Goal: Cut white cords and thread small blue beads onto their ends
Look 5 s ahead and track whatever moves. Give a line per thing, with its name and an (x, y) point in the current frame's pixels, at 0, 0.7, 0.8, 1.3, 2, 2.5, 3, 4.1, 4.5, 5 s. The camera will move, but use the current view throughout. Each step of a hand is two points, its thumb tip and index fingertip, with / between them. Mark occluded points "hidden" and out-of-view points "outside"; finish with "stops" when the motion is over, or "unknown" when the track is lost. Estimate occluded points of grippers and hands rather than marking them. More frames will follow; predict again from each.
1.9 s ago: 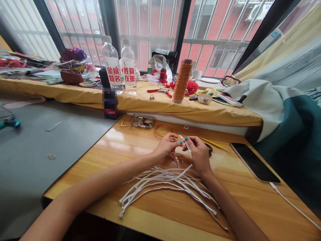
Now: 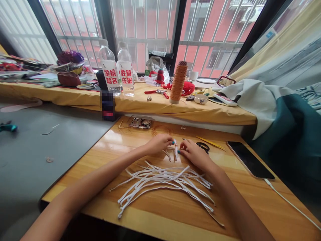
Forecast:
short folded white cord: (176, 150) (176, 137) (178, 136) (181, 141) (177, 147) (180, 152) (183, 149) (176, 148) stops
left hand: (172, 142)/(174, 144) (177, 133)/(172, 139) (177, 133)/(171, 138) (179, 133)/(176, 139) (179, 134)/(172, 139) (181, 140)/(178, 144) (179, 145)/(181, 143) (173, 144)/(174, 145) stops
right hand: (181, 150)/(181, 150) (184, 138)/(186, 147) (186, 137)/(189, 146) (189, 137)/(191, 140) (186, 136)/(188, 148) (186, 137)/(190, 152) (187, 135)/(184, 141) (178, 147)/(174, 148) stops

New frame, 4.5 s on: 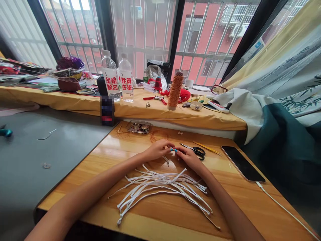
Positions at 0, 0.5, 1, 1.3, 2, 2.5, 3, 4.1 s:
right hand: (175, 151)/(172, 151) (175, 152)/(170, 152) (173, 152)/(170, 153) (176, 151)/(173, 155) (176, 150)/(174, 158) (175, 151)/(171, 154) (174, 152)/(170, 152) (181, 143)/(179, 146)

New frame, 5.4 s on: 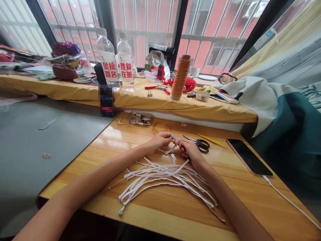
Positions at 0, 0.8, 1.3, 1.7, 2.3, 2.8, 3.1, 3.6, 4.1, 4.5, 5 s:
short folded white cord: (174, 147) (179, 150) (175, 146) (175, 149) (175, 149) (177, 150) (176, 147) (176, 145) (175, 143) stops
left hand: (177, 138)/(174, 142) (176, 138)/(175, 142) (175, 141)/(175, 139) (173, 145)/(175, 143) (173, 145)/(174, 144) (174, 145)/(174, 144) (174, 144)/(173, 143) (172, 138)/(174, 141) (172, 137)/(175, 138) stops
right hand: (178, 142)/(180, 146) (181, 137)/(182, 144) (183, 135)/(181, 142) (178, 143)/(177, 141) (178, 146)/(176, 144) (180, 145)/(177, 145) (181, 145)/(180, 146) (181, 144)/(178, 143) (183, 142)/(180, 144) (180, 135)/(174, 141) (176, 142)/(173, 139)

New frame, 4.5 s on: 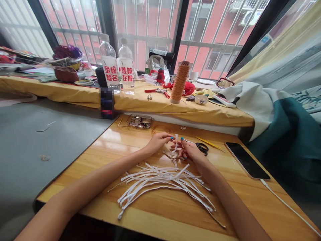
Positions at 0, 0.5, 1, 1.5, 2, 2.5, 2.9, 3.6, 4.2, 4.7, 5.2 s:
short folded white cord: (176, 143) (175, 145) (177, 145) (176, 148) (176, 147) (175, 149) (175, 149) (174, 149) (174, 149) (172, 148) (170, 152)
left hand: (172, 139)/(175, 139) (172, 139)/(174, 141) (169, 134)/(171, 131) (174, 141)/(175, 140) (174, 144)/(176, 143) (174, 146)/(171, 148) (174, 144)/(173, 146) (172, 140)/(171, 148) (173, 145)/(175, 146) stops
right hand: (179, 138)/(173, 144) (175, 145)/(173, 143) (178, 144)/(175, 140) (178, 145)/(173, 144) (180, 146)/(175, 144) (177, 146)/(175, 150) (179, 146)/(175, 147) (180, 147)/(176, 151) (178, 147)/(176, 152) stops

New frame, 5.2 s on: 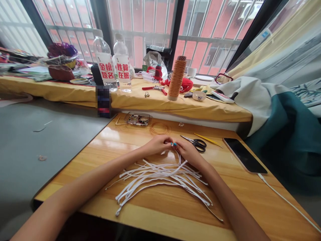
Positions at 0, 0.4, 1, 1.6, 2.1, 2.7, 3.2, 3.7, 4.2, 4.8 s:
short folded white cord: (168, 149) (167, 149) (168, 148) (168, 148) (175, 147) (168, 142) (173, 137) (169, 141) (172, 140) (168, 144)
left hand: (172, 144)/(173, 145) (171, 144)/(172, 144) (170, 143)/(174, 141) (172, 145)/(175, 141) (172, 144)/(173, 144) (170, 135)/(165, 136) (171, 134)/(166, 137) (172, 138)/(168, 142) (171, 134)/(168, 137) (172, 136)/(169, 142)
right hand: (174, 145)/(172, 149) (174, 145)/(172, 149) (175, 145)/(171, 147) (175, 145)/(170, 147) (175, 142)/(173, 150) (172, 143)/(166, 143) (169, 142)/(166, 146) (171, 144)/(167, 149) (177, 136)/(175, 144) (170, 142)/(174, 151)

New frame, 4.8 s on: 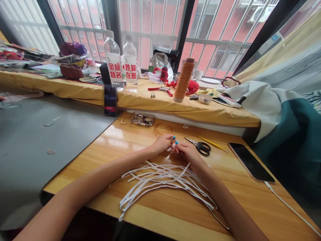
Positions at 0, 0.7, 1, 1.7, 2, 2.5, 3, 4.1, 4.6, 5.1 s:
short folded white cord: (172, 146) (172, 149) (173, 142) (181, 143) (179, 147) (164, 121) (155, 121) (129, 118) (126, 120) (121, 118)
black-handled scissors: (201, 147) (201, 147) (201, 147) (200, 145) (198, 146) (198, 143) (172, 143) (126, 122) (121, 125) (120, 127)
left hand: (177, 138)/(174, 144) (177, 137)/(172, 142) (176, 134)/(173, 139) (174, 142)/(181, 139) (177, 147)/(178, 147) (163, 124)/(162, 126) (157, 125)/(157, 125) (131, 121)/(130, 121) (126, 125)/(125, 121) (122, 120)/(121, 120)
right hand: (175, 143)/(178, 153) (177, 143)/(181, 153) (186, 135)/(183, 144) (202, 149)/(199, 146) (199, 149)/(201, 144) (198, 146)/(201, 153) (174, 141)/(170, 150) (128, 119)/(130, 129) (121, 123)/(126, 133) (119, 123)/(124, 134)

